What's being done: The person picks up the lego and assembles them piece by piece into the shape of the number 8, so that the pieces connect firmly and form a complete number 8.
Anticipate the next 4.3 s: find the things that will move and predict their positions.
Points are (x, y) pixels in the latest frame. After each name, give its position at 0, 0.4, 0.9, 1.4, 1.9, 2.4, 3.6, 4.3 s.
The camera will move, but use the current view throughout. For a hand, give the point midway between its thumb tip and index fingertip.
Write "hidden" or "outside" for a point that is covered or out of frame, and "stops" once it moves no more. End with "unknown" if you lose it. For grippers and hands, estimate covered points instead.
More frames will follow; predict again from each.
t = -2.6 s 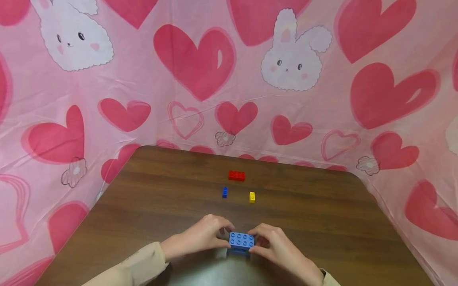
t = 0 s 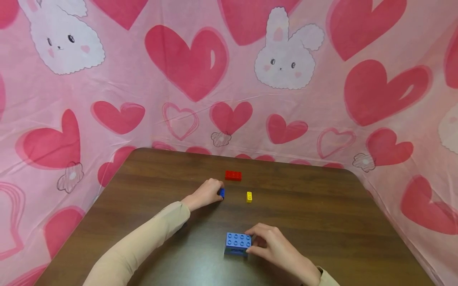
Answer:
small dark blue lego brick: (222, 192) (221, 197) (222, 202) (223, 209) (224, 218) (226, 229) (230, 236) (229, 237)
left hand: (223, 196) (223, 200) (224, 206) (225, 213) (225, 223) (228, 236) (231, 243) (231, 244)

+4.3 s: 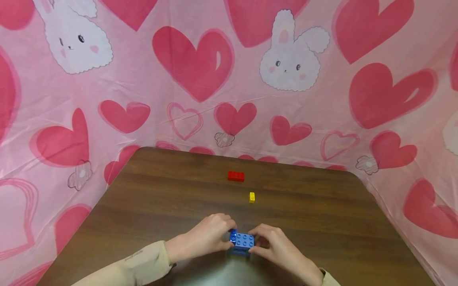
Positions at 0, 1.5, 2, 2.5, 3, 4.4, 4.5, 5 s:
right hand: (247, 247) (247, 249) (247, 250) (249, 237) (255, 214) (252, 200) stops

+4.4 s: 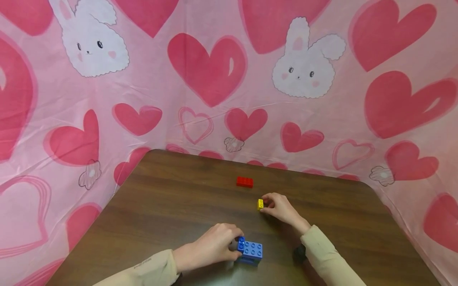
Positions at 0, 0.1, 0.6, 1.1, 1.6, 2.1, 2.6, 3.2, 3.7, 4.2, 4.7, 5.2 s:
small yellow lego brick: (260, 204) (260, 204) (260, 205) (261, 205) (262, 209) (262, 214) (262, 218) (262, 223) (262, 228) (263, 232) (262, 236) (264, 236)
right hand: (262, 207) (262, 207) (261, 207) (262, 208) (262, 212) (263, 217) (263, 222) (262, 227) (263, 232) (263, 237) (263, 242) (264, 241)

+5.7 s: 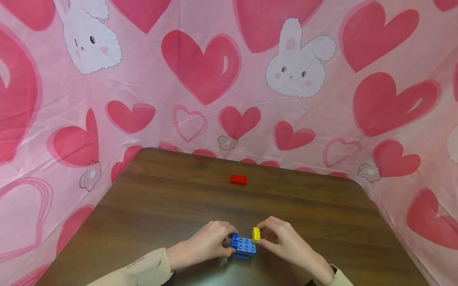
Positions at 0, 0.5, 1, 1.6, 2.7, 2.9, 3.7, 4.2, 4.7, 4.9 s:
right hand: (256, 240) (256, 242) (255, 245) (256, 247) stops

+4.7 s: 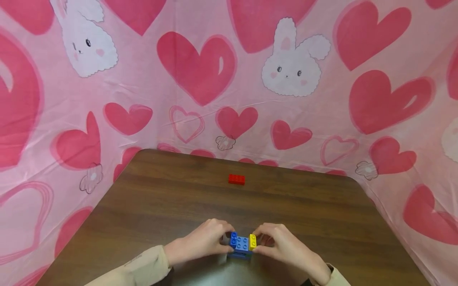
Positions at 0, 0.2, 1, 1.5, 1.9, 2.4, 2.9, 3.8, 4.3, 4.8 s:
left hand: (234, 247) (229, 245) (225, 198) (228, 183) (229, 181) (230, 179) (231, 179) (232, 180) stops

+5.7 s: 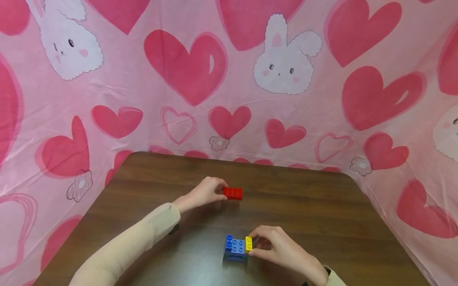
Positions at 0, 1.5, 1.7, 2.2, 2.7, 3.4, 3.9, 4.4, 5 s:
red lego brick: (233, 193) (236, 212) (237, 215) (239, 217) (241, 224) (242, 232) (241, 235) (241, 238) (240, 239)
left hand: (227, 195) (229, 216) (230, 217) (232, 221) (235, 228) (234, 234) (234, 238) (234, 241) (233, 243)
right hand: (248, 251) (248, 251) (248, 252) (251, 247) (256, 237) (251, 239) (248, 241) stops

